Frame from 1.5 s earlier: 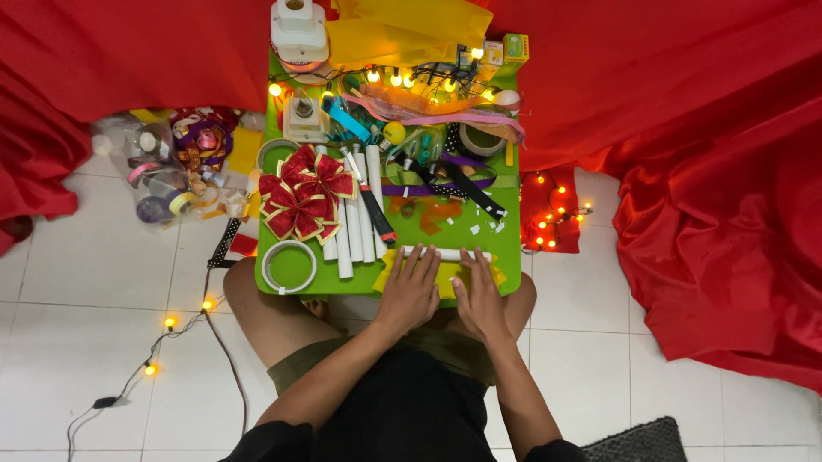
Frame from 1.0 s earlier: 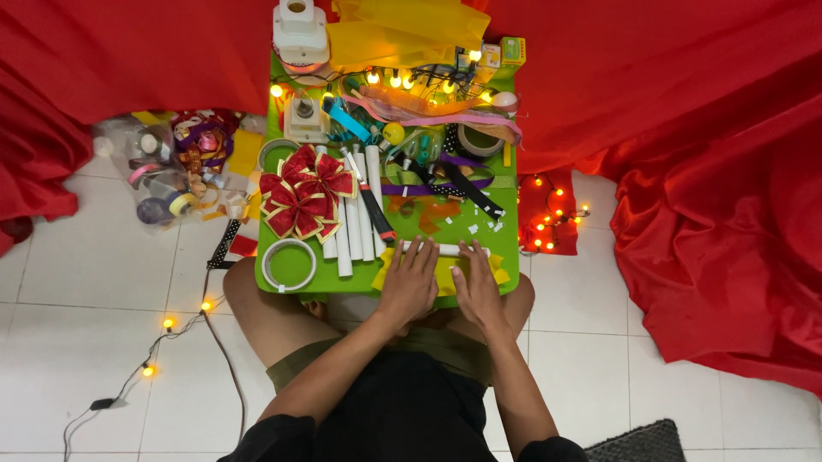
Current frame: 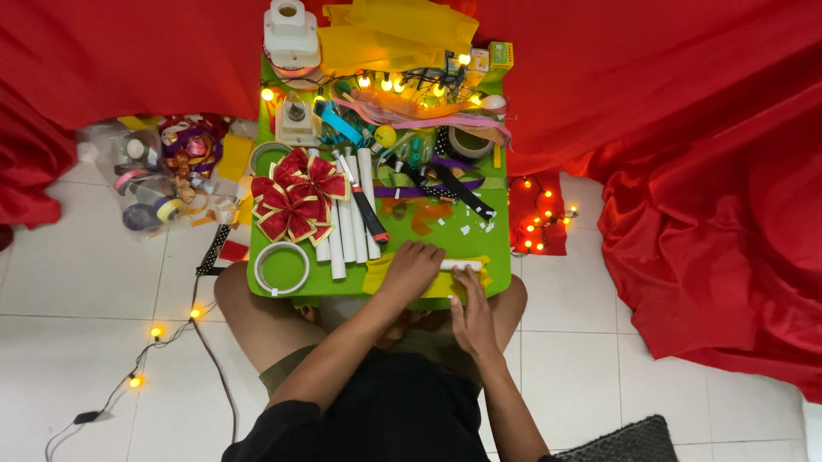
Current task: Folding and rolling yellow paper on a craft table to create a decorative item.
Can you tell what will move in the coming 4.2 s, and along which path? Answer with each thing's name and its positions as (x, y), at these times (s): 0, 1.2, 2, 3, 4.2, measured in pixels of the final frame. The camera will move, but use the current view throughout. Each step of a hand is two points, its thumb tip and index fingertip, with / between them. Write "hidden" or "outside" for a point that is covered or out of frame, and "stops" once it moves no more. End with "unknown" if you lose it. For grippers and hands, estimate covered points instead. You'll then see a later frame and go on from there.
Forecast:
yellow paper sheet: (439, 281) (444, 270) (431, 272) (442, 262) (437, 265)
white paper roll: (446, 264) (423, 255) (418, 256) (423, 242) (425, 249)
left hand: (430, 270)/(438, 253) (419, 278)/(418, 257) (416, 270)/(411, 252) (427, 259)/(415, 241) (424, 264)/(419, 255)
right hand: (455, 297)/(453, 278) (484, 304)/(464, 265) (442, 312)/(447, 266) (473, 302)/(458, 284) (452, 314)/(450, 258)

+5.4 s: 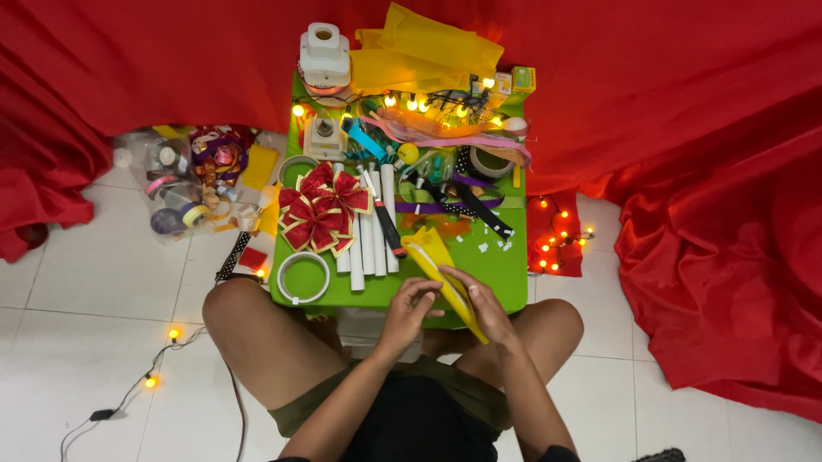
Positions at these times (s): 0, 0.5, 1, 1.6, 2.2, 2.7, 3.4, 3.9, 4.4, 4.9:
white paper roll: (434, 269) (448, 282) (452, 283) (452, 279) (451, 277) hidden hidden hidden hidden hidden
small white tape piece: hidden hidden hidden hidden hidden (457, 298) (446, 312) (448, 311) hidden hidden
left hand: (433, 296)/(441, 285) (437, 298)/(448, 293) (433, 284)/(447, 281) (431, 286)/(441, 283) (429, 285)/(440, 282) (424, 283)/(437, 277) (424, 278)/(430, 278) (418, 279)/(426, 277) (422, 291)/(427, 290) (421, 294)/(425, 292)
right hand: (474, 290)/(443, 270) (476, 266)/(452, 272) (462, 276)/(446, 278) (474, 265)/(463, 275) (468, 280)/(461, 279) (461, 299)/(462, 283) (448, 311)/(447, 288) (451, 309)/(447, 289) (443, 273)/(430, 285) (437, 266)/(419, 275)

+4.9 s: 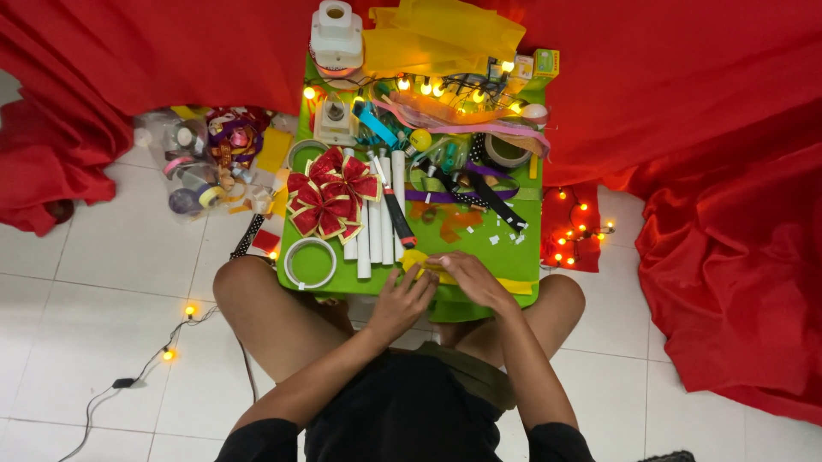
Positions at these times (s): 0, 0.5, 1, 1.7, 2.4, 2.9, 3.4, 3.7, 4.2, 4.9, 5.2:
yellow paper sheet: (447, 276) (435, 270) (459, 272) (462, 274) (469, 275) (467, 271) stops
small white tape piece: hidden hidden (442, 286) (480, 290) hidden hidden hidden hidden hidden (476, 293) (468, 303)
left hand: (429, 281)/(433, 279) (425, 290)/(430, 276) (421, 295)/(429, 279) (442, 279)/(450, 275) (446, 276)/(456, 274) (446, 274)/(454, 273) (445, 274)/(454, 272) (448, 280)/(453, 270) (448, 269)/(456, 258) (446, 305)/(447, 291) (466, 314)/(459, 297)
right hand: (445, 253)/(427, 261) (445, 266)/(427, 264) (448, 285)/(433, 266) (485, 289)/(464, 259) (484, 288)/(487, 280) (471, 290)/(477, 278) (469, 295)/(475, 281) (460, 296)/(467, 280) (463, 292)/(468, 274) (481, 290)/(501, 278) (471, 301)/(497, 304)

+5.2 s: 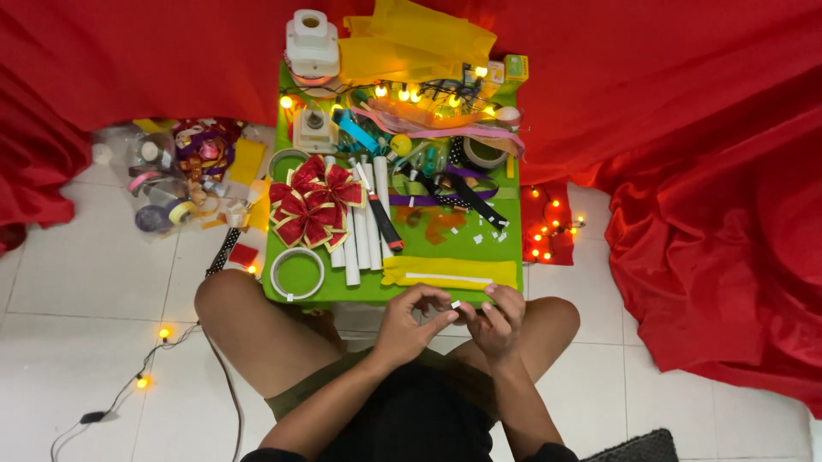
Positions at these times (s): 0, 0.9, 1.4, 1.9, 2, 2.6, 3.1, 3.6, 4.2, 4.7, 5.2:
small white tape piece: (456, 304) (441, 272) (444, 263) (444, 260) (444, 260) (443, 259) (443, 260) (442, 259) (439, 258) hidden hidden
left hand: (455, 316)/(447, 299) (436, 278)/(439, 271) (440, 267)/(441, 264) (441, 265)/(442, 260) (440, 265)/(441, 260) (441, 264)/(442, 259) (440, 265)/(442, 259) (440, 263)/(442, 258) (435, 277)/(440, 264) (444, 282)/(444, 261) (455, 283)/(444, 263)
right hand: (459, 303)/(484, 304) (467, 279)/(464, 265) (457, 276)/(456, 250) (461, 271)/(452, 256) (460, 272)/(450, 257) (461, 274)/(448, 261) (459, 277)/(447, 263) (457, 277)/(446, 264) (454, 275)/(447, 263) (460, 276)/(448, 262) (462, 276)/(452, 263)

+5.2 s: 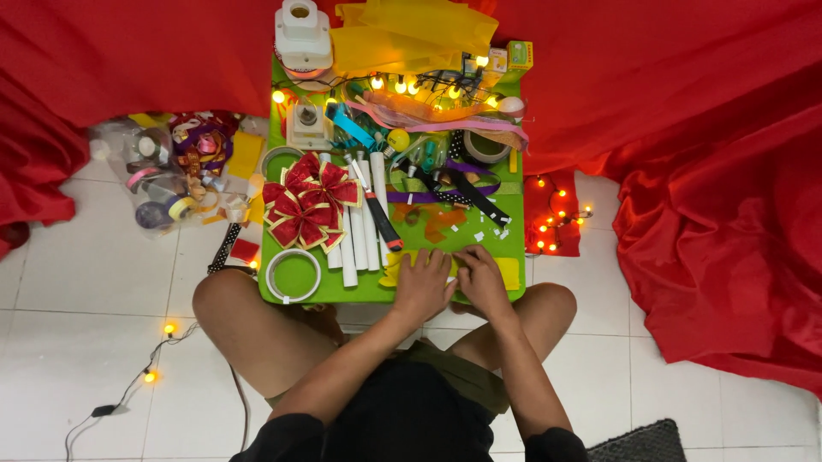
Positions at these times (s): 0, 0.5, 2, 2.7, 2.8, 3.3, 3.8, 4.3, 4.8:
left hand: (457, 278)/(446, 258) (440, 275)/(436, 247) (434, 273)/(435, 246) (435, 272)/(445, 247) stops
right hand: (464, 270)/(454, 257) (458, 267)/(450, 253) (447, 267)/(446, 255) (460, 269)/(453, 257) (461, 269)/(455, 260) (452, 269)/(450, 262) stops

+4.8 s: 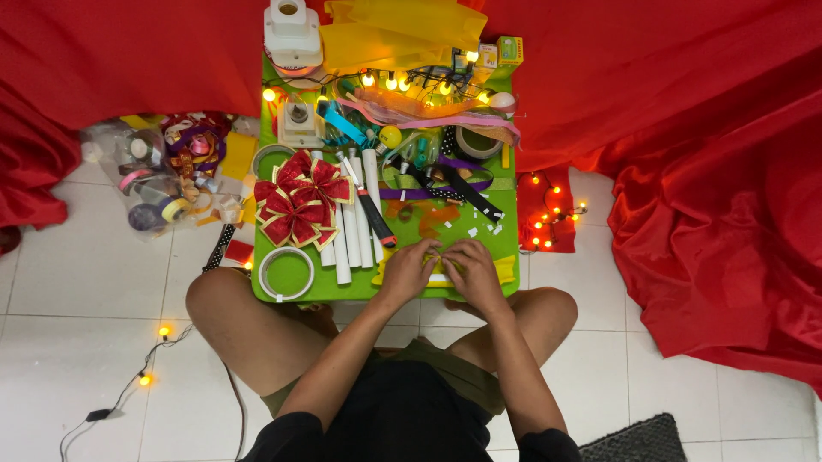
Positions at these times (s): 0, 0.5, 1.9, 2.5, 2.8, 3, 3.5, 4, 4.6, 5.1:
small white tape piece: hidden hidden (512, 249) (493, 229) stops
left hand: (430, 262)/(438, 246) (432, 265)/(438, 248) (424, 257)/(436, 255) (418, 262)/(432, 258) (416, 260)/(433, 255) (408, 259)/(428, 251) (400, 256)/(417, 249) (425, 283)/(436, 278) (414, 280)/(432, 270) (420, 276)/(427, 266)
right hand: (446, 262)/(442, 259) (453, 255)/(451, 254) (515, 252)/(511, 240) (498, 235)/(504, 224) (488, 254)/(492, 247) (447, 295)/(448, 281) (455, 284)/(447, 277) (462, 285)/(455, 276) (472, 286)/(468, 273) (473, 284)/(469, 270)

